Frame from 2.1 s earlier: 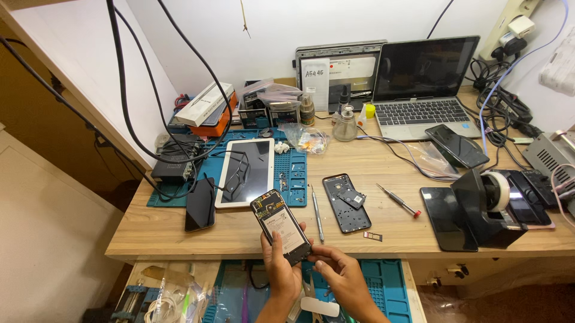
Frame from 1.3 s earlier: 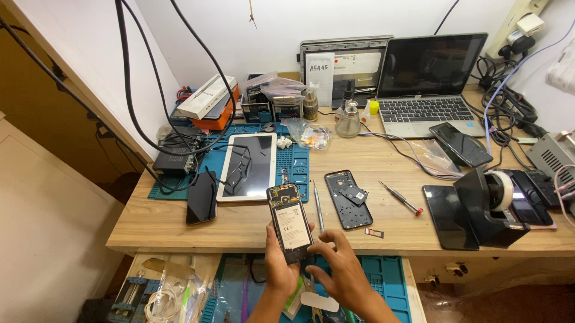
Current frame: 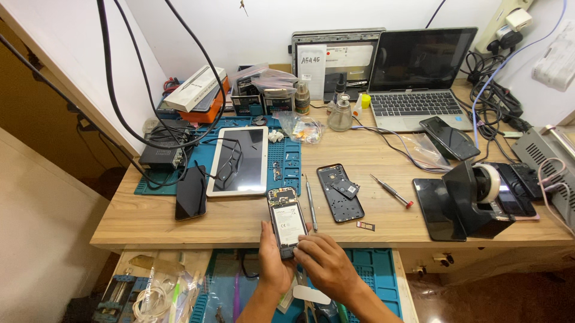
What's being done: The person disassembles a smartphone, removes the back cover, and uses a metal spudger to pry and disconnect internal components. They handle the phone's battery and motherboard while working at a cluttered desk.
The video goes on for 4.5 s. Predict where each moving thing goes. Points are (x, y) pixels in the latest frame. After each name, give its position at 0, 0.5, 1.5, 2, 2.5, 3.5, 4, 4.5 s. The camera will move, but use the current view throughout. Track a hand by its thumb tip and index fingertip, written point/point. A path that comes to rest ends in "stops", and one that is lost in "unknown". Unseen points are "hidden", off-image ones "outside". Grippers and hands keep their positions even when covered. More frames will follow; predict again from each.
opened smartphone with exposed battery: (287, 222) (263, 216) (274, 220) (276, 221) (275, 221) (274, 222) (269, 223) (265, 222)
metal spudger: (311, 203) (309, 198) (357, 267) (345, 265) (345, 261) (350, 251) (352, 204) (346, 277)
small black phone speaker cover: (288, 252) (276, 242) (291, 246) (296, 247) (297, 247) (300, 246) (342, 186) (343, 187)
left hand: (263, 223)/(293, 212) (240, 222)/(260, 204) (288, 231)/(270, 213) (294, 232)/(272, 214) (295, 233)/(271, 215) (276, 229)/(269, 214) (261, 230)/(262, 212) (252, 229)/(259, 212)
right hand: (299, 255)/(295, 252) (306, 206)/(315, 201) (322, 254)/(326, 252) (319, 252)/(315, 244) (318, 251)/(314, 245) (316, 241)/(321, 234) (343, 197)/(344, 191) (341, 308)/(345, 289)

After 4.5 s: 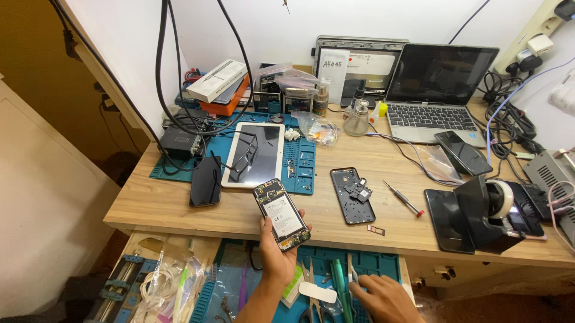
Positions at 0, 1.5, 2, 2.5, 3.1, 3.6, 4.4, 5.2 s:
opened smartphone with exposed battery: (281, 214) (314, 226) (315, 226) (314, 227) (325, 237) (312, 236) (314, 244) (316, 238)
metal spudger: (354, 277) hidden hidden hidden (369, 306) stops
left hand: (268, 220)/(275, 204) (314, 239)/(308, 217) (315, 238)/(313, 221) (313, 236)/(310, 223) (270, 228)/(316, 223) (299, 230)/(312, 214) (290, 228)/(327, 236) (295, 226)/(335, 233)
right hand: (346, 307)/(351, 289) (337, 253)/(345, 221) (340, 254)/(346, 224) (350, 245)/(342, 228) (361, 245)/(354, 237) (343, 255)/(332, 244) (340, 262)/(335, 252) (339, 270)/(332, 257)

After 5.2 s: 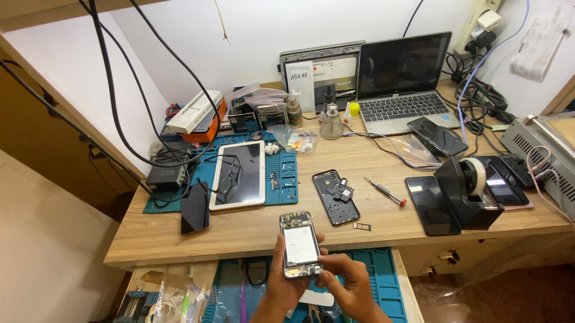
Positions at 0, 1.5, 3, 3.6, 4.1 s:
opened smartphone with exposed battery: (299, 244) (329, 273) (306, 254) (298, 248) (280, 244)
left hand: (279, 236)/(320, 237) (313, 249)/(340, 254) (279, 240)/(313, 240) (269, 237)/(299, 233) (255, 233)/(276, 227)
right hand: (322, 271)/(317, 260) (335, 252)/(338, 231) (319, 267)/(319, 255) (322, 269)/(325, 246) (363, 178)/(361, 183)

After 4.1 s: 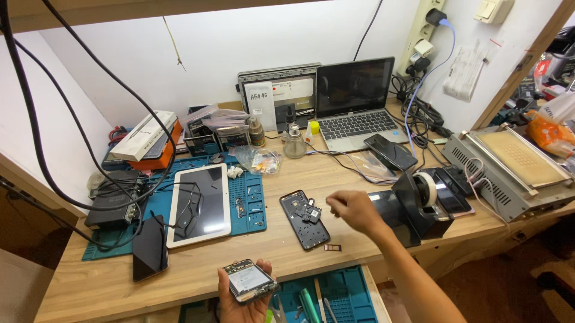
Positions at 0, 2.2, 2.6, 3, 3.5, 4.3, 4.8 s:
opened smartphone with exposed battery: (249, 279) (246, 273) (243, 280) (239, 281) (220, 281) (227, 281) (231, 281)
black charging cable: (345, 166) (302, 144) (321, 245) (345, 249) (326, 249) (342, 252) (348, 254)
left hand: (220, 272)/(242, 261) (225, 269)/(232, 255) (223, 266)/(231, 254) (223, 266)/(233, 252) (201, 269)/(218, 257) (203, 273)/(225, 257) (207, 275)/(226, 258)
right hand: (328, 201)/(326, 205) (312, 123)/(321, 130) (323, 227)/(297, 219) (326, 304)/(301, 321) (306, 299)/(266, 284) (278, 299)/(269, 290) (276, 302)/(270, 295)

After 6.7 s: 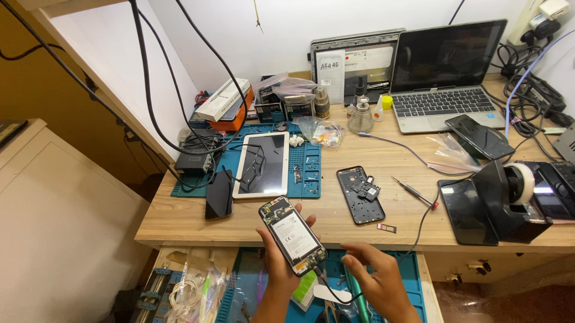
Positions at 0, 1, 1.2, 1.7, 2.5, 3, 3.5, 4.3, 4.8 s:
opened smartphone with exposed battery: (292, 235) (333, 259) (335, 261) (336, 264) (347, 273) stops
black charging cable: (413, 248) (425, 265) (425, 266) (425, 267) (423, 267) stops
left hand: (258, 230)/(289, 204) (315, 242)/(342, 238) (318, 242)/(344, 239) (326, 245)/(334, 230) (339, 256)/(349, 246) (340, 257)/(351, 247) (340, 257)/(352, 249) (342, 260)/(352, 254) (344, 260)/(351, 245)
right hand: (346, 257)/(342, 248) (343, 248)/(348, 222) (343, 249)/(349, 224) (345, 252)/(351, 228) (346, 254)/(353, 221) (346, 254)/(347, 227) (350, 253)/(347, 228) (346, 254)/(347, 232) (344, 250)/(345, 227)

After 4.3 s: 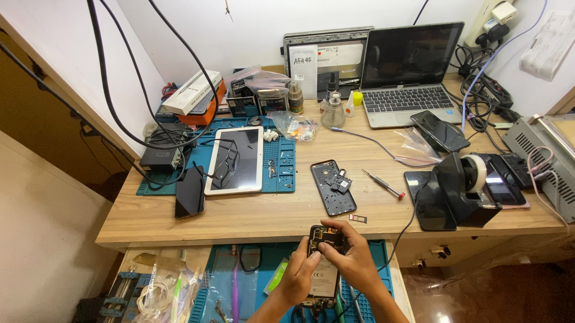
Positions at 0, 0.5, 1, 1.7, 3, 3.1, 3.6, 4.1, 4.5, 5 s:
opened smartphone with exposed battery: (323, 266) (322, 264) (302, 244) (321, 235) (317, 240) stops
black charging cable: (391, 257) (391, 256) (396, 261) (395, 260) (396, 265) stops
left hand: (317, 251)/(327, 244) (319, 250)/(325, 236) (269, 232)/(293, 208) (260, 227)/(290, 207) (269, 226)/(294, 209) (269, 226)/(295, 209) (270, 226)/(295, 210) (287, 227)/(307, 218) stops
right hand: (320, 245)/(321, 223) (318, 241)/(319, 219) (293, 273)/(304, 232) (333, 242)/(315, 229) (323, 252)/(315, 229) (324, 251)/(315, 229) (328, 248)/(316, 230) (328, 246)/(312, 231) stops

